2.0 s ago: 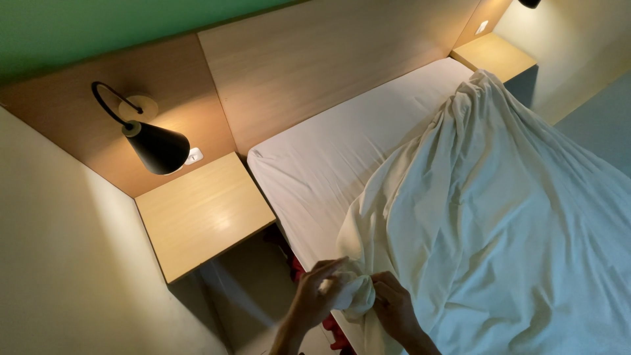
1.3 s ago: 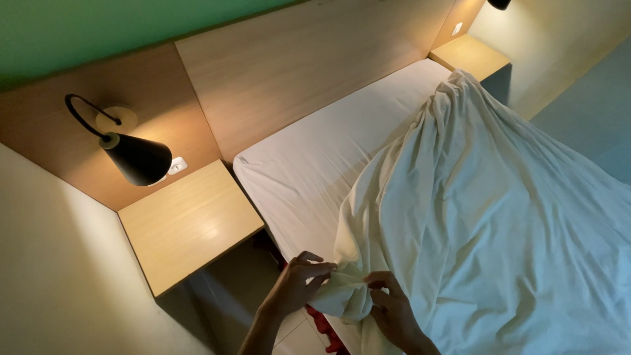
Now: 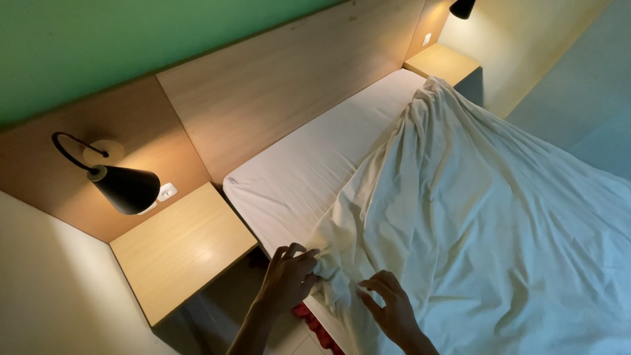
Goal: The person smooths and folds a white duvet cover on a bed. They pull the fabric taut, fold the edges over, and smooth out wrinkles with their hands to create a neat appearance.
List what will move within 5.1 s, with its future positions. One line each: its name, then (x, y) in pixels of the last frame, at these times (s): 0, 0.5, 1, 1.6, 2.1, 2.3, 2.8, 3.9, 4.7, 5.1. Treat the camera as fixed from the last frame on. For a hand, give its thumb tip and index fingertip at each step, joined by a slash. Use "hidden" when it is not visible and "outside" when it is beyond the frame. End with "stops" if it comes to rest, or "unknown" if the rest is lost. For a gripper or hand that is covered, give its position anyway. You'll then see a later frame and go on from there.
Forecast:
white duvet cover: (468, 232) (467, 227) (469, 225) (488, 236) (494, 241) (495, 239) (483, 234) (476, 231) (467, 227) (461, 226)
left hand: (316, 279)/(316, 268) (293, 254)/(297, 236) (299, 243)/(291, 238) (314, 227)/(303, 225) (300, 228)/(301, 214) (301, 223)/(303, 214) (336, 260)/(333, 249) (319, 232)/(321, 223) (324, 275)/(323, 262) (314, 284)/(301, 283)
right hand: (361, 296)/(364, 286) (374, 305)/(390, 311) (373, 325)/(387, 310) (422, 310)/(418, 296) (460, 302)/(459, 292) (453, 308)/(455, 301) (336, 273)/(347, 246) (361, 286)/(364, 284) (330, 279)/(332, 265) (314, 293)/(318, 285)

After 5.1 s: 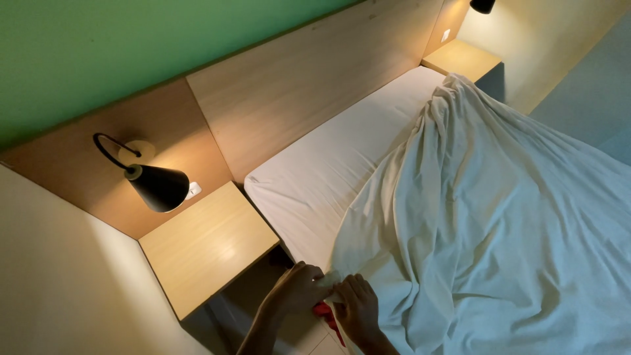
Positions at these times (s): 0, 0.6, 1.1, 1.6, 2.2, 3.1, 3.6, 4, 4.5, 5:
white duvet cover: (485, 229) (467, 228) (459, 226) (461, 221) (448, 219) (454, 194) (465, 182) stops
left hand: (333, 288)/(320, 286) (306, 319)/(309, 310) (297, 334)/(301, 323) (285, 326)/(284, 321) (302, 277)/(297, 275) (306, 275)/(301, 273) (341, 264)/(324, 243) (338, 262)/(334, 261) (345, 260)/(339, 262) (335, 259)/(324, 263)
right hand: (333, 297)/(337, 289) (350, 310)/(331, 276) (343, 317)/(323, 287) (345, 286)/(344, 273) (313, 269)/(307, 249) (336, 262)/(334, 256) (348, 247)/(342, 239) (361, 251)/(361, 240) (359, 257)/(347, 240) (364, 244)/(363, 238)

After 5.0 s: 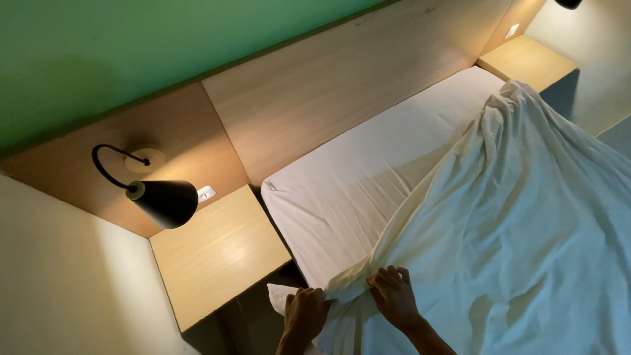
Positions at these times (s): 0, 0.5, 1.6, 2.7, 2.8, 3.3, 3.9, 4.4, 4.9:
white duvet cover: (508, 239) (497, 230) (491, 238) (499, 237) (499, 237) (507, 238) stops
left hand: (333, 301)/(322, 302) (328, 284)/(310, 284) (325, 282)/(331, 273) (325, 278)/(328, 272) (324, 280)/(327, 273) (348, 276)/(337, 251) (333, 287)/(326, 276) (338, 285)/(334, 280) (356, 279)/(344, 264)
right hand: (370, 288)/(369, 282) (370, 286)/(376, 285) (360, 273)/(354, 248) (354, 289)/(345, 273) (356, 291)/(350, 279) (362, 276)/(362, 266) (369, 283)/(363, 269) (367, 281)/(355, 269) (381, 279)/(375, 258)

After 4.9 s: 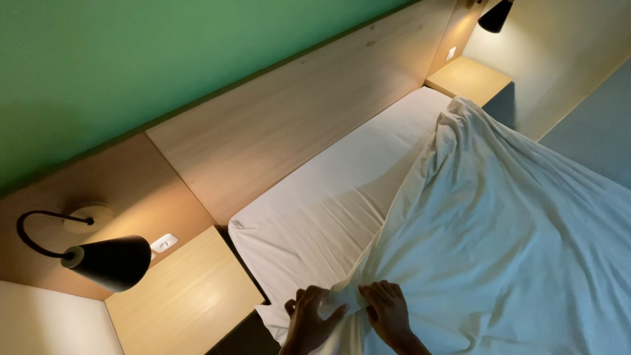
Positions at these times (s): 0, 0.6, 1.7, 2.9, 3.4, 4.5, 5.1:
white duvet cover: (483, 245) (486, 244) (493, 241) (467, 227) (471, 230) (492, 205) (500, 210)
left hand: (345, 314)/(331, 298) (343, 297)/(347, 288) (344, 289)/(341, 282) (323, 249)/(316, 246) (323, 252)/(316, 247) (351, 241)/(354, 238) (370, 224)/(372, 219)
right hand: (370, 308)/(360, 287) (364, 301)/(363, 283) (374, 266)/(374, 259) (346, 250)/(335, 226) (356, 240)/(356, 229) (382, 239)/(376, 230) (384, 228)/(386, 218)

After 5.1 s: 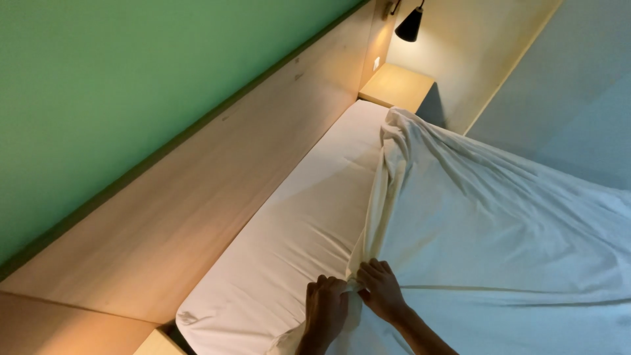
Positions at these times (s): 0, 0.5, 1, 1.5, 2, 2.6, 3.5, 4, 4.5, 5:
white duvet cover: (478, 251) (470, 258) (473, 273) (468, 265) (476, 267) (491, 267) (486, 251) (476, 243) (476, 240) (483, 247)
left hand: (345, 293)/(346, 286) (337, 301)/(337, 302) (338, 315)/(338, 312) (334, 316)/(332, 313) (343, 314)/(338, 315) (369, 283)/(366, 278) (362, 280)/(357, 270) (350, 290)/(350, 288) (349, 297)/(349, 297) (373, 275)/(366, 257)
right hand: (361, 288)/(360, 277) (360, 293)/(350, 284) (356, 300)/(364, 283) (352, 305)/(341, 287) (365, 296)/(361, 284) (400, 294)/(396, 277) (379, 291)/(376, 279) (363, 289)/(359, 277) (376, 281)/(372, 273) (376, 270)/(374, 254)

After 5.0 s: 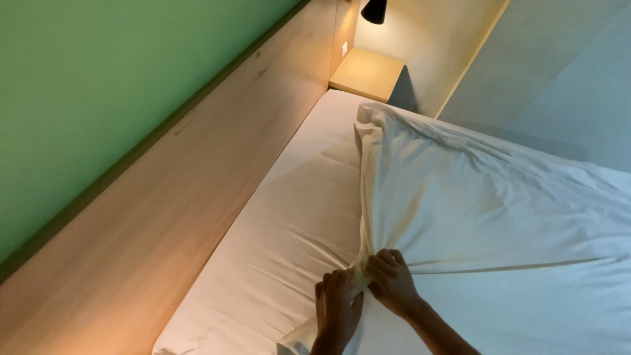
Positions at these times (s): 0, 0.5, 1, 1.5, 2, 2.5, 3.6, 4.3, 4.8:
white duvet cover: (478, 248) (471, 246) (470, 238) (479, 238) (511, 257) (521, 260) (510, 259) (511, 260) (496, 252)
left hand: (368, 292)/(358, 274) (345, 310)/(341, 303) (353, 309)/(349, 303) (364, 315)/(357, 314) (382, 295)/(375, 279) (384, 293)/(397, 301) (354, 305)/(348, 306) (375, 316)/(371, 307) (365, 325)/(363, 316)
right hand: (370, 282)/(366, 267) (365, 289)/(349, 271) (370, 293)/(364, 274) (382, 286)/(375, 277) (417, 306)/(413, 291) (424, 318)/(422, 302) (402, 315)/(400, 302) (391, 307)/(393, 298) (384, 307)/(362, 290)

